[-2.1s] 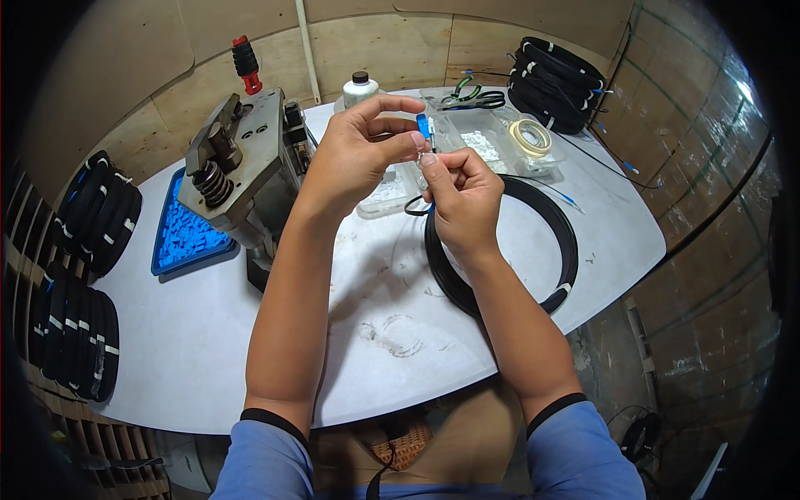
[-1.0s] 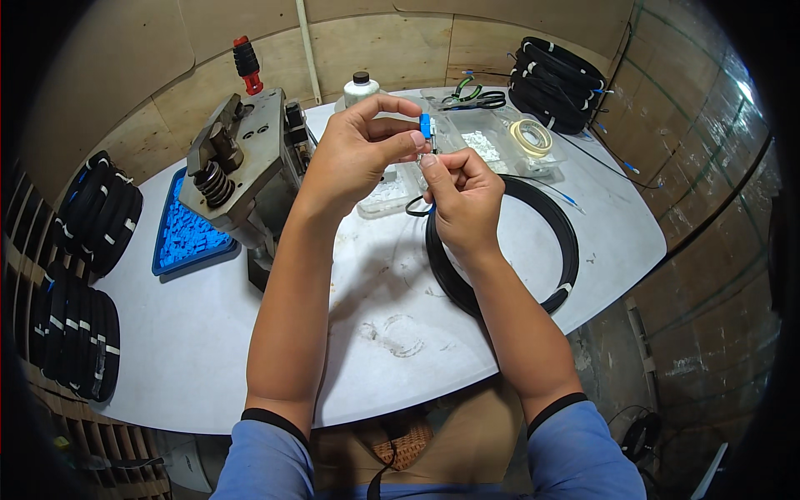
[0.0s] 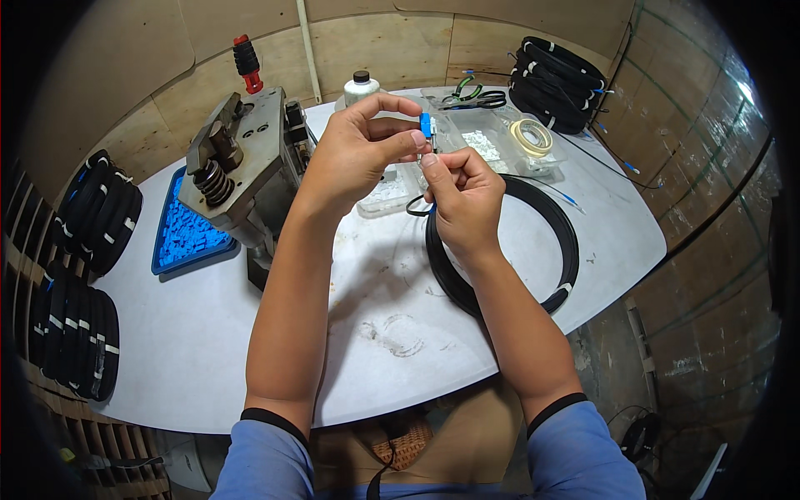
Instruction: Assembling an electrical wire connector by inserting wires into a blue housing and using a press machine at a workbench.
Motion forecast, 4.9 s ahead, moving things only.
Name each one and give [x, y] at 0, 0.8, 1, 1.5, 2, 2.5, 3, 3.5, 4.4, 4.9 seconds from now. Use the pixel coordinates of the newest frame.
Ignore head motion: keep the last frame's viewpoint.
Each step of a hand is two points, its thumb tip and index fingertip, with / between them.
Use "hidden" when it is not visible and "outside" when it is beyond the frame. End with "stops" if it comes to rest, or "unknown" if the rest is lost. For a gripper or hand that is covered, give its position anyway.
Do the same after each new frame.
coiled black cable with white connector tip: [434, 145] [436, 144] [435, 142] [443, 136] stops
left hand: [422, 136]/[420, 115] [421, 136]/[419, 117] [419, 136]/[420, 123] [421, 137]/[423, 126] [425, 140]/[424, 135] [429, 143]/[430, 125] [424, 140]/[433, 123] [421, 140]/[423, 129] stops
right hand: [427, 158]/[431, 169] [429, 157]/[432, 168] [429, 154]/[431, 165] [437, 149]/[429, 143] stops

